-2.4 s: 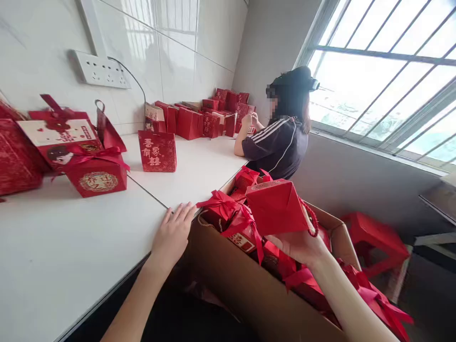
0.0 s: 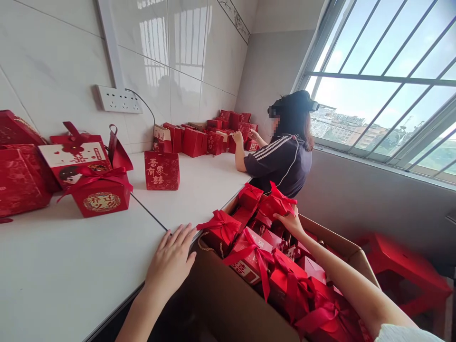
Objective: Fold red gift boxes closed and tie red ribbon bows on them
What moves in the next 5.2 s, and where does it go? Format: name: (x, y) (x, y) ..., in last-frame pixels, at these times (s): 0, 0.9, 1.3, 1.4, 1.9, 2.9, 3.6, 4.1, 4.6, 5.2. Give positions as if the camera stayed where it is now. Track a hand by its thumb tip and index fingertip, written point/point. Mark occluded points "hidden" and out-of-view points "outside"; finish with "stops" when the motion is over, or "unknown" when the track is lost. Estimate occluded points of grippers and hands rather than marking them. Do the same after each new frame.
red gift box with bow and red cord handle: (276, 208) (268, 211) (263, 212) stops
red gift box with bow and gold emblem: (102, 195) (102, 195) (102, 195) (102, 195) (102, 195) (7, 250) (16, 246) (31, 224) (68, 203) (119, 180)
left hand: (189, 249)/(197, 230) (189, 250)/(197, 230) (195, 256)/(198, 232) (198, 258)/(196, 230) (81, 255)/(101, 247) outside outside outside outside (12, 267)/(25, 237)
right hand: (273, 212)/(278, 204) (270, 212)/(268, 208) (257, 209)/(257, 198) (254, 201)/(255, 193) (135, 198)/(141, 191) (16, 240)/(30, 216) (8, 277)/(17, 207) (17, 258)/(30, 190) (77, 187)/(52, 198) (112, 173)/(122, 168)

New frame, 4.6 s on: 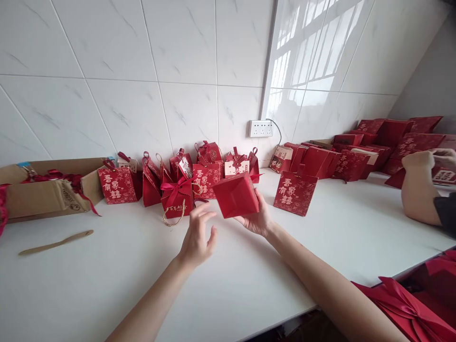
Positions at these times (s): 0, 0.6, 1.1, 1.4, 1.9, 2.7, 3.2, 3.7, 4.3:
red gift box with bow and gold emblem: (236, 196) (271, 188) (275, 237) (296, 249) (321, 264) outside outside outside hidden
left hand: (212, 224)/(216, 213) (225, 229)/(234, 215) (231, 236)/(231, 207) (237, 238)/(239, 221) (274, 304)/(291, 271) (255, 278)/(271, 286) outside/(420, 295) unknown
right hand: (251, 188)/(234, 191) (287, 185)/(281, 180) (296, 230)/(272, 236) (327, 255)/(314, 227) (336, 301)/(367, 258) outside outside unknown

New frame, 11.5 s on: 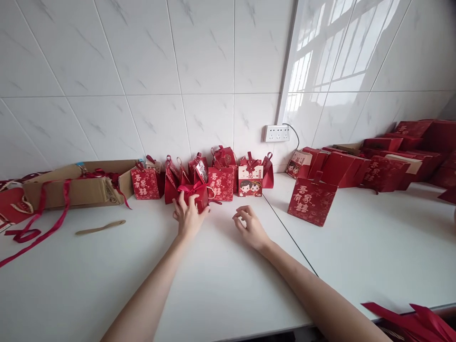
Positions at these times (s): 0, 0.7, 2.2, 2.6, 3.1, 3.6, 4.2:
red ribboned gift box with gold rope handles: (195, 197) (226, 224) (226, 221) (224, 228) (222, 259) (224, 249) (225, 244)
left hand: (205, 207)/(198, 197) (206, 217)/(209, 208) (159, 190)/(157, 194) (195, 143)/(207, 144) (165, 152)/(166, 174) (217, 244)/(201, 239) (213, 234)/(208, 228)
right hand: (236, 218)/(233, 221) (241, 212)/(244, 241) (283, 183)/(286, 185) (228, 140)/(226, 143) (254, 145)/(265, 170) (237, 247)/(249, 246) (248, 245)/(245, 265)

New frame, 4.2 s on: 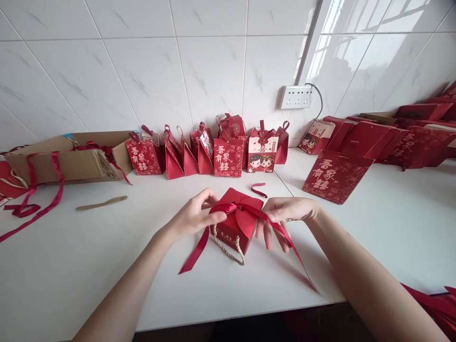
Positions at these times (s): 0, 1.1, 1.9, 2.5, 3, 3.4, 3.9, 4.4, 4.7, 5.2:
red ribboned gift box with gold rope handles: (236, 221) (235, 219) (238, 220) (242, 222) (242, 222) stops
left hand: (223, 211)/(216, 205) (221, 202)/(206, 217) (223, 206)/(208, 217) (226, 207)/(211, 219) (225, 205)/(217, 214) (234, 195)/(227, 205) (245, 190)/(243, 193) (241, 192)/(232, 194) (234, 199)/(235, 203) (237, 196)/(240, 203)
right hand: (267, 224)/(260, 243) (270, 185)/(258, 219) (260, 208)/(266, 217) (263, 189)/(256, 197) (240, 195)/(231, 197) (240, 194)/(240, 187) (240, 196)/(238, 202) (239, 195)/(250, 190) (241, 197)/(249, 196) (243, 198)/(253, 198)

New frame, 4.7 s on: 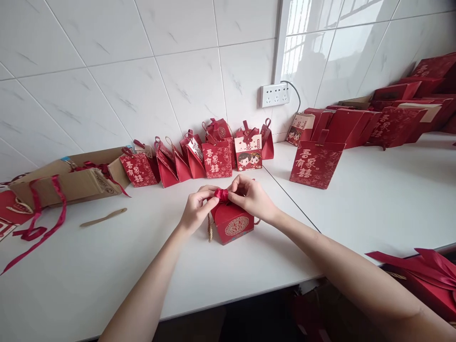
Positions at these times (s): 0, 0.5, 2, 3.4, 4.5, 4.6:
left hand: (220, 197)/(223, 201) (223, 194)/(227, 200) (219, 195)/(226, 194) (216, 195)/(214, 197) (222, 199)/(226, 192) (225, 199)/(229, 194)
right hand: (226, 194)/(234, 193) (227, 195)/(237, 194) (228, 199)/(228, 204) (236, 203)/(238, 198) (242, 179)/(254, 200) (241, 190)/(253, 202)

